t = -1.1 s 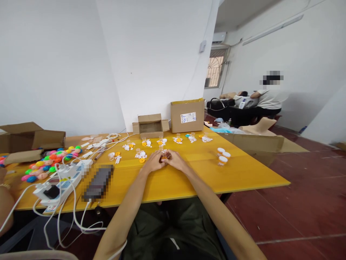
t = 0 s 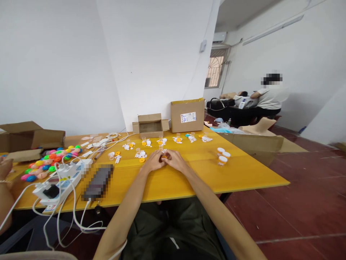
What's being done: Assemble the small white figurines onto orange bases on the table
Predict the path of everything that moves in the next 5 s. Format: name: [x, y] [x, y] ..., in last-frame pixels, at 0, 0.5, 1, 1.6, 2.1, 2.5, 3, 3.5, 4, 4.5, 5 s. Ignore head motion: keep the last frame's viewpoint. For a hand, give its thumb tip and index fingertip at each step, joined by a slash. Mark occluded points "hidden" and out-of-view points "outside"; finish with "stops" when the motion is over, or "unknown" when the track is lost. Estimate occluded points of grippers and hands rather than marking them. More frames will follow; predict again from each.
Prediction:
right hand: [162, 160]/[162, 158] [163, 154]/[163, 154] [168, 155]/[168, 157] [166, 157]/[163, 158] [165, 158]/[163, 160] [166, 158]/[163, 160] [166, 158]/[163, 160] [165, 159]/[164, 159] [166, 158]/[164, 160] [169, 156]/[167, 159] [166, 158]/[160, 158]

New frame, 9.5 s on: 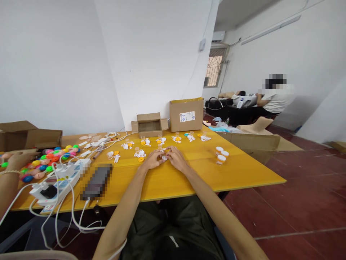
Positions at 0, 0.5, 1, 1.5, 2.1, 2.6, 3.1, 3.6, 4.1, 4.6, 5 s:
left hand: [165, 160]/[166, 158] [166, 162]/[162, 159] [166, 162]/[163, 158] [166, 162]/[163, 159] [165, 156]/[163, 156] [160, 156]/[161, 156] [161, 159]/[165, 157] [163, 158]/[164, 160] stops

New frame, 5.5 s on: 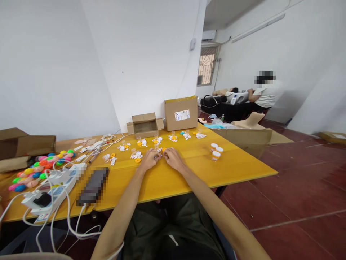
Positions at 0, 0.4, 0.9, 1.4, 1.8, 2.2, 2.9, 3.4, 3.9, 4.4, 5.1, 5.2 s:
left hand: [159, 158]/[161, 160] [161, 158]/[162, 160] [155, 157]/[158, 155] [155, 154]/[155, 153] [156, 155]/[156, 155] [156, 155]/[156, 154] [157, 158]/[159, 152] [157, 158]/[159, 154] [157, 158]/[159, 155] [157, 160]/[162, 161] [156, 160]/[163, 157] [157, 160]/[162, 157]

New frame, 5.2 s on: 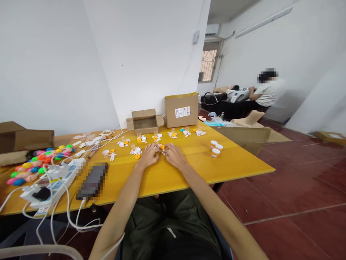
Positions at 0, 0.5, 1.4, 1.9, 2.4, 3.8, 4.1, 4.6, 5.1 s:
left hand: [156, 156]/[162, 154] [155, 156]/[161, 154] [156, 155]/[161, 153] [156, 155]/[161, 153] [155, 155]/[161, 152] [165, 152]/[156, 137] [166, 151]/[158, 137] [161, 147]/[156, 138] [151, 144]/[147, 140]
right hand: [166, 153]/[161, 154] [166, 152]/[162, 152] [168, 151]/[163, 150] [166, 154]/[158, 151] [164, 154]/[161, 150] [162, 143]/[158, 141] [161, 143]/[156, 142] [156, 142]/[154, 139] [152, 142]/[153, 139]

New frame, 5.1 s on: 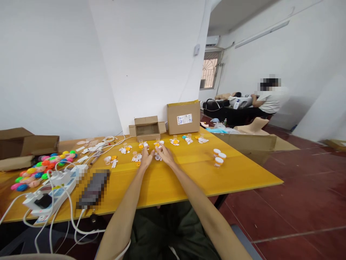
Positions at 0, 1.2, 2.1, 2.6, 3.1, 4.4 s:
bunch of white and orange toy parts: [202, 140] [202, 140] [202, 140] [202, 141] [202, 142] [207, 149]
left hand: [153, 150]/[149, 147] [150, 151]/[151, 147] [154, 154]/[155, 152] [154, 154]/[155, 154] [155, 154]/[156, 154] [157, 158]/[159, 158]
right hand: [154, 148]/[155, 145] [154, 153]/[153, 153] [191, 147]/[193, 147] [198, 144]/[201, 144] [199, 142]/[200, 142] [215, 161]/[215, 157]

